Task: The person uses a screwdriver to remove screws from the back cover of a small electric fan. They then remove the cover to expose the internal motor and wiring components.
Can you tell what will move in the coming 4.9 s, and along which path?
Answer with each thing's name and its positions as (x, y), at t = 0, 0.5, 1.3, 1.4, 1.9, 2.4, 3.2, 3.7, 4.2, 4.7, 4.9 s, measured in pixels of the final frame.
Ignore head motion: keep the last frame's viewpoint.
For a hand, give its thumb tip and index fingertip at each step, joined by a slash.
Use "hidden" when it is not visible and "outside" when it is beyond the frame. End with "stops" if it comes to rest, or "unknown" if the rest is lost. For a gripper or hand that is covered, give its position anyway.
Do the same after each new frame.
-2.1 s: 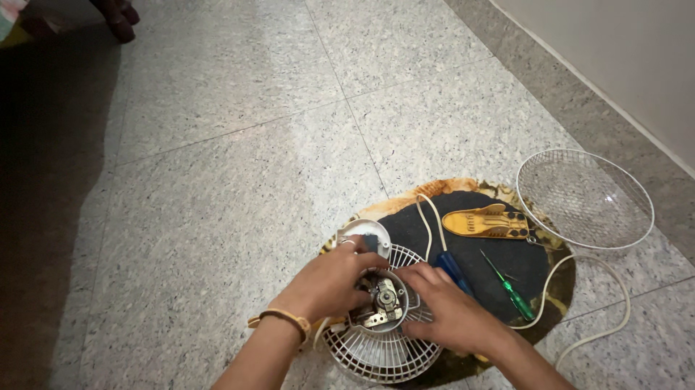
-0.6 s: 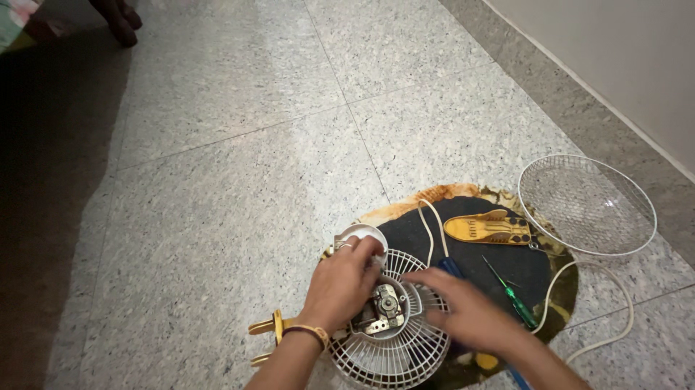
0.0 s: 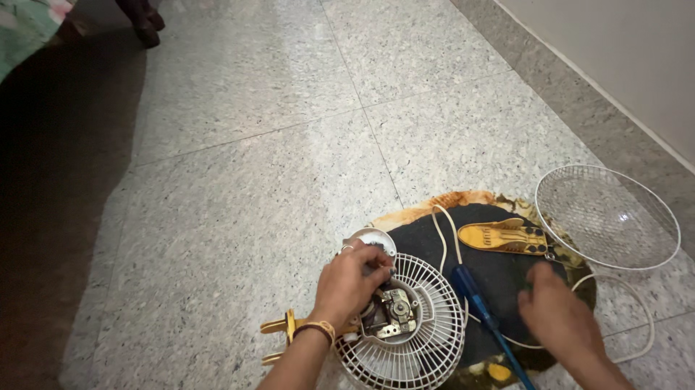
green-handled screwdriver: (529, 286) (418, 275) hidden hidden hidden hidden hidden (406, 263) (400, 266) hidden hidden
left hand: (388, 273)/(386, 266) (390, 271)/(387, 265) (389, 272)/(383, 266) (386, 272)/(383, 262) (391, 273)/(387, 267) (380, 269)/(385, 260) (391, 276)/(389, 268) (399, 285)/(400, 274) (400, 285)/(399, 276) (391, 283)/(397, 270) (387, 282)/(391, 275)
right hand: (523, 292)/(532, 277) (414, 291)/(407, 275) (399, 276)/(403, 270) (391, 274)/(393, 268) (413, 281)/(403, 272) (410, 285)/(418, 285) (395, 244)/(415, 243) (414, 210)/(417, 246) (420, 207)/(395, 236) (386, 214)/(373, 223) (373, 226)/(368, 228)

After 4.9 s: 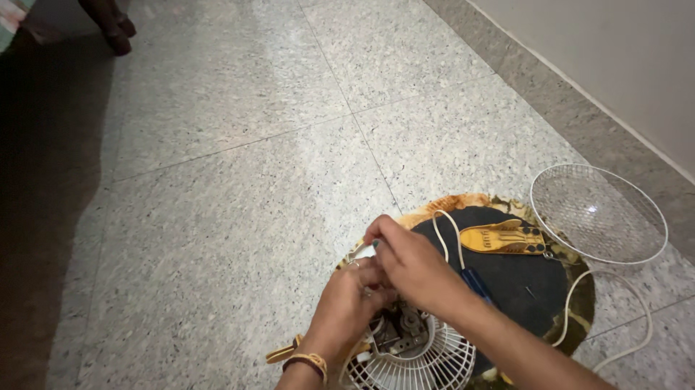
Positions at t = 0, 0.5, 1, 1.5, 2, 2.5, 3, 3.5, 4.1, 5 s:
small white and yellow electric fan: (408, 333) (405, 334) (410, 339) (410, 341) (403, 345) (408, 345) stops
left hand: (392, 296)/(395, 288) (393, 300)/(398, 284) (395, 301)/(396, 287) (390, 295)/(391, 253) (396, 290)/(394, 279) (384, 304)/(368, 301) (366, 301)/(355, 302) (377, 307)/(361, 302) (374, 324)/(378, 301) (391, 312)/(376, 307)
right hand: (375, 239)/(369, 241) (397, 279)/(411, 277) (400, 286)/(407, 284) (393, 291)/(387, 263) (408, 378)/(389, 300) (412, 373)/(397, 298) (409, 370)/(395, 295) (408, 374)/(394, 293) (409, 377)/(390, 298) (405, 377)/(387, 308)

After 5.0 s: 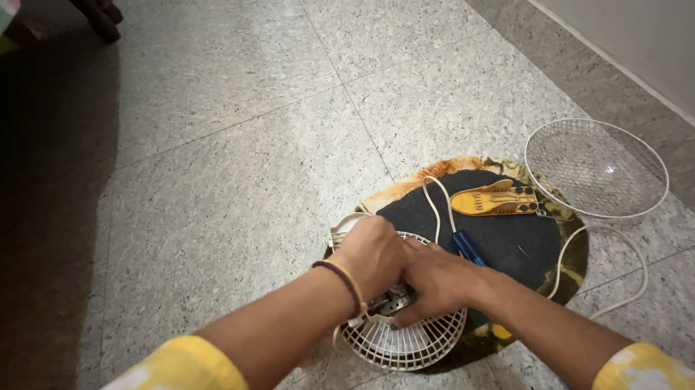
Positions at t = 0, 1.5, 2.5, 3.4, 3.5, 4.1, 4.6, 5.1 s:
left hand: (386, 271)/(372, 268) (384, 253)/(378, 258) (381, 231)/(373, 216) (373, 277)/(376, 261) stops
right hand: (400, 330)/(383, 268) (398, 333)/(382, 261) (383, 255)/(375, 211) (385, 244)/(387, 229) (384, 244)/(388, 230) (384, 240)/(393, 230) stops

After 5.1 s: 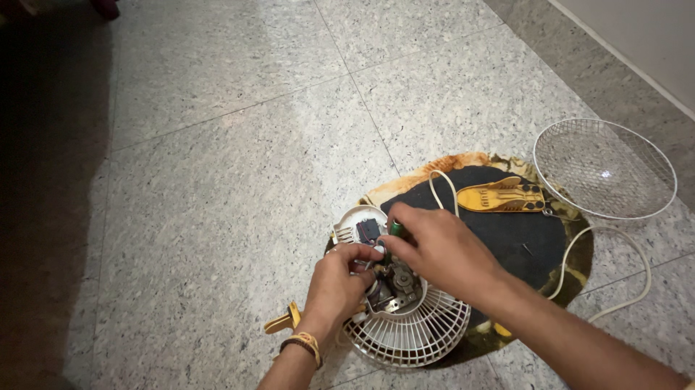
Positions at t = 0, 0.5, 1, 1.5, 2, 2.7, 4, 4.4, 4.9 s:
green-handled screwdriver: (394, 235) hidden hidden hidden hidden (384, 250) (385, 238) stops
left hand: (371, 276)/(378, 259) (372, 275)/(376, 258) (372, 275)/(377, 257) (387, 267)/(384, 256) (387, 262)/(376, 244) (387, 263)/(385, 245) (386, 256)/(390, 243) (397, 251)/(392, 230) (385, 256)/(391, 250)
right hand: (383, 239)/(398, 229) (404, 245)/(386, 243) (395, 245)/(382, 241) (368, 236)/(377, 220) (375, 243)/(366, 237) (393, 243)/(373, 232) (392, 245)/(388, 224) (393, 239)/(381, 231) (386, 253)/(373, 239)

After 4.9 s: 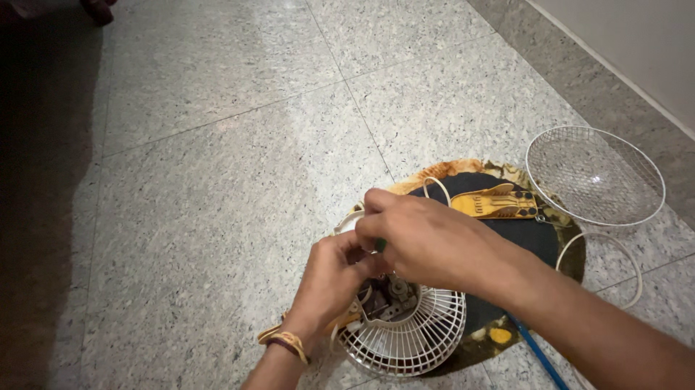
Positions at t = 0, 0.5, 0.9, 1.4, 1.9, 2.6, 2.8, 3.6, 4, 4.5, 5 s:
green-handled screwdriver: (380, 247) (381, 244) (381, 242) hidden hidden (381, 232) (380, 234) hidden hidden hidden hidden
left hand: (380, 262)/(386, 255) (387, 260)/(386, 240) (382, 262)/(387, 250) (385, 264)/(385, 251) (387, 262)/(384, 244) (382, 255)/(384, 241) (383, 256)/(386, 242) (384, 264)/(388, 246) (387, 265)/(386, 247) (390, 263)/(388, 238) (387, 266)/(387, 247)
right hand: (382, 258)/(369, 244) (394, 241)/(374, 234) (378, 259)/(370, 239) (394, 254)/(369, 247) (378, 251)/(371, 233) (383, 239)/(379, 231) (384, 240)/(382, 235) (388, 254)/(373, 239) (400, 249)/(361, 240) (389, 249)/(372, 235) (400, 252)/(380, 237)

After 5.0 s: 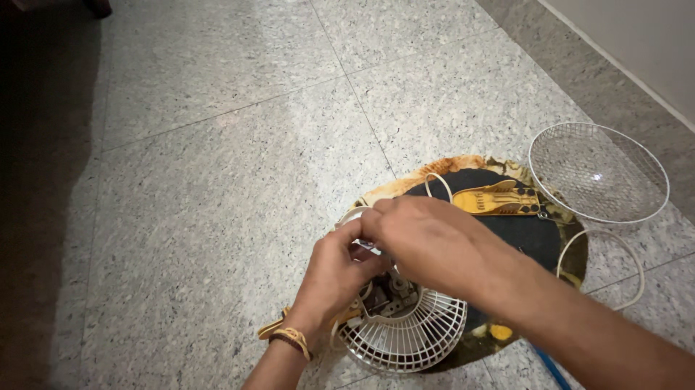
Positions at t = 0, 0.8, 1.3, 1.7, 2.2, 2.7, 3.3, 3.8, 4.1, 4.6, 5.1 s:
right hand: (400, 249)/(380, 234) (385, 261)/(365, 241) (389, 250)/(363, 242) (387, 253)/(366, 240) (386, 250)/(370, 235) (386, 244)/(359, 231) (380, 256)/(374, 234) (386, 248)/(387, 232) (383, 252)/(375, 234) (387, 252)/(391, 238) (386, 247)/(390, 239)

